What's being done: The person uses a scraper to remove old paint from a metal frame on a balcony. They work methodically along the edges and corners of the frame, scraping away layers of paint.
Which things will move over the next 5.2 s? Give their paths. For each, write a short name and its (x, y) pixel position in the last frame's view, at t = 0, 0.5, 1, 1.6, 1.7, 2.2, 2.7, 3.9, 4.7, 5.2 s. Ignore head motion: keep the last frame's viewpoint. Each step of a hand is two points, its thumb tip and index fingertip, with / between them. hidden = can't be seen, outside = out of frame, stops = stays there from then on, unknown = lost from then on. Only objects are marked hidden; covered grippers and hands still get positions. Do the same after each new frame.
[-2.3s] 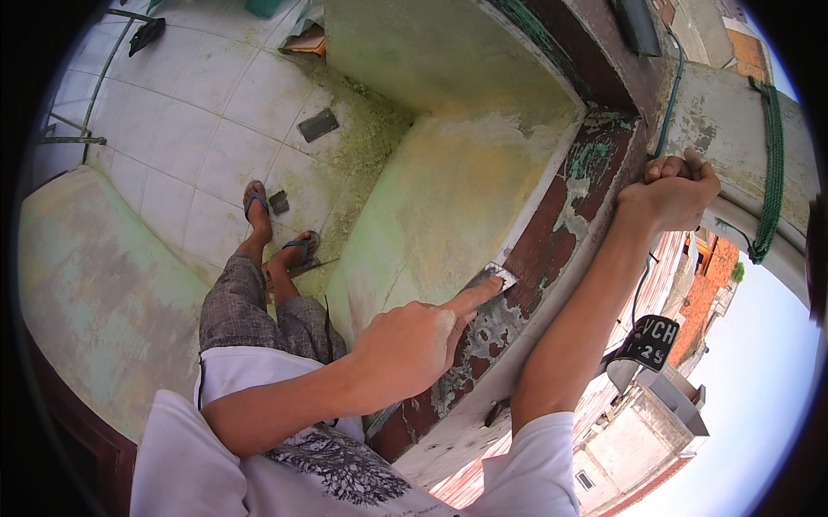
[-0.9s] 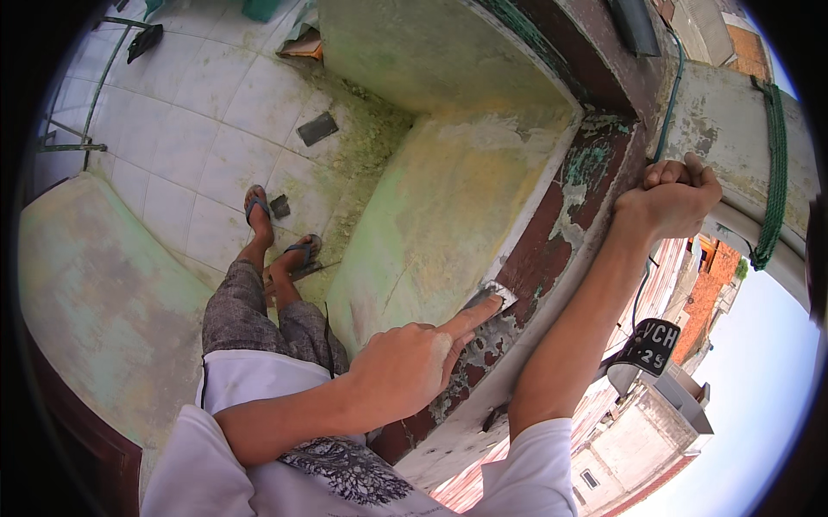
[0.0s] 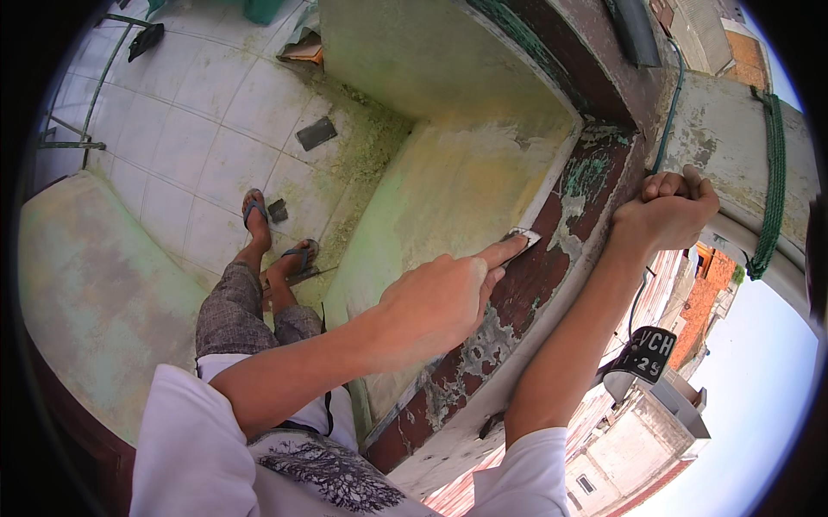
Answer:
metal paint scraper with wooden handle: (502, 251) (520, 256) (524, 257) (535, 228) (536, 223) (556, 174) (570, 195) (504, 251) (544, 117) (559, 235)
left hand: (494, 268)/(516, 232) (501, 269)/(528, 231) (504, 282)/(526, 245) (520, 246)/(539, 217) (530, 233)/(543, 207) (553, 185)/(560, 164) (557, 206)/(572, 176) (506, 266)/(521, 238) (562, 118)/(522, 155) (592, 241)/(527, 248)
right hand: (703, 180)/(683, 165) (706, 186)/(682, 170) (704, 194)/(678, 182) (702, 197)/(674, 183) (701, 199)/(673, 183) (693, 195)/(666, 179) (698, 192)/(667, 179) (683, 198)/(656, 185) (642, 172)/(623, 149) (481, 254)/(572, 241)

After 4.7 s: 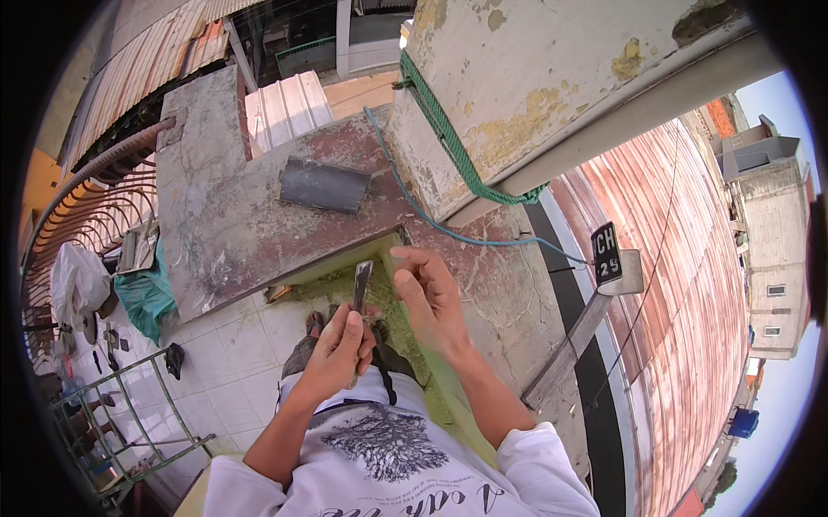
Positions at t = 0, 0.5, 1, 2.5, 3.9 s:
metal paint scraper with wooden handle: (358, 300) (421, 318) (470, 310) (436, 256) (392, 233)
curled dark gray sandpaper sheet: (323, 185) (323, 185) (323, 185) (331, 192) (199, 217)
left hand: (355, 309)/(376, 309) (411, 329)/(427, 327) (451, 332)/(455, 348) (330, 215)/(339, 177) (205, 228)/(182, 195)
right hand: (403, 272)/(399, 255) (398, 361)/(431, 312) (475, 346)/(472, 305) (458, 313)/(449, 268) (389, 251)/(387, 212)

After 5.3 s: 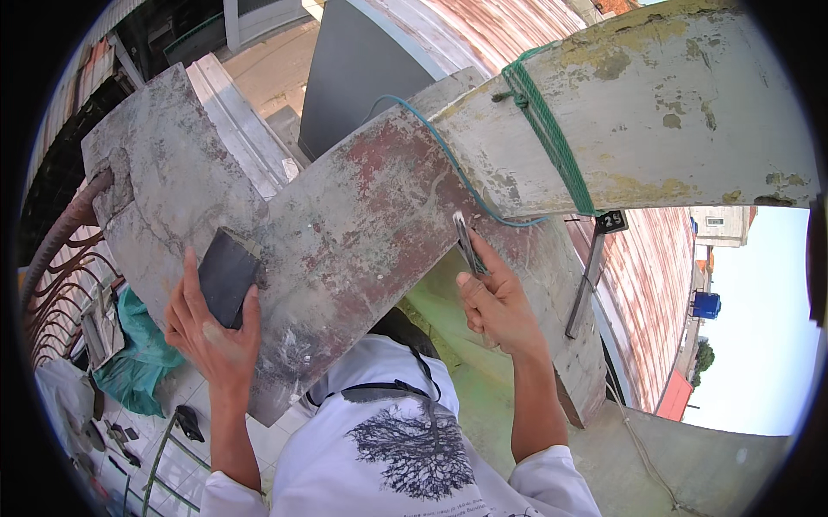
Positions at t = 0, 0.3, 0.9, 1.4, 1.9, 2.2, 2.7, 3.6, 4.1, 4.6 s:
metal paint scraper with wooden handle: (470, 256) (523, 252) (548, 302) (560, 294) (535, 243) (532, 229) (544, 248) (535, 235) (494, 252) (499, 231)
curled dark gray sandpaper sheet: (226, 277) (378, 276) (453, 299) (480, 313) (469, 246) (465, 219) (363, 221) (353, 209) (317, 237) (317, 237)
thin blue cable: (466, 185) (466, 185) (405, 230) (427, 257) (463, 199) (431, 184) (461, 194) (461, 194) (461, 194) (422, 219)
left hand: (248, 291)/(192, 249) (378, 304)/(380, 228) (440, 316)/(451, 270) (467, 324)/(469, 290) (472, 267)/(464, 224) (466, 243)/(446, 208) (387, 242)/(363, 168) (347, 245)/(365, 176) (500, 284)/(482, 229) (444, 265)/(449, 233)
right hand: (462, 275)/(466, 227) (517, 259)/(530, 217) (543, 310)/(556, 272) (555, 304)/(569, 264) (534, 251)/(538, 213) (533, 236)/(537, 200) (546, 255)/(549, 221) (540, 243)/(542, 208) (505, 264)/(506, 227) (500, 233)/(497, 206)

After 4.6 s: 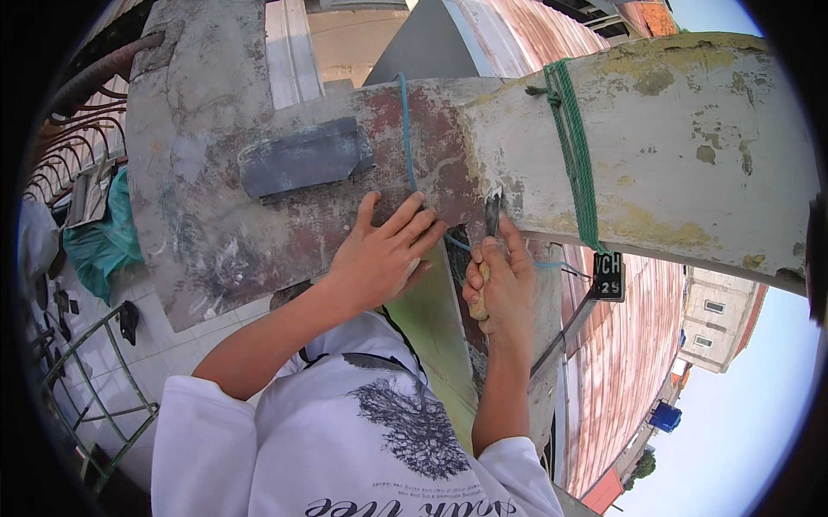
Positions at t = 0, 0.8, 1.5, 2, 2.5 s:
metal paint scraper with wooden handle: (490, 240) (494, 245) (494, 200) (491, 196) (484, 165)
thin blue cable: (415, 194) (404, 169) (435, 165) (450, 165) (439, 142)
left hand: (420, 254)/(438, 221) (458, 235)/(472, 188) (500, 250)/(496, 182) (495, 273)/(488, 178) (501, 246)/(478, 159)
right hand: (490, 241)/(497, 216) (491, 247)/(499, 228) (489, 220)/(496, 204) (472, 218)/(485, 198) (473, 184)/(477, 164)

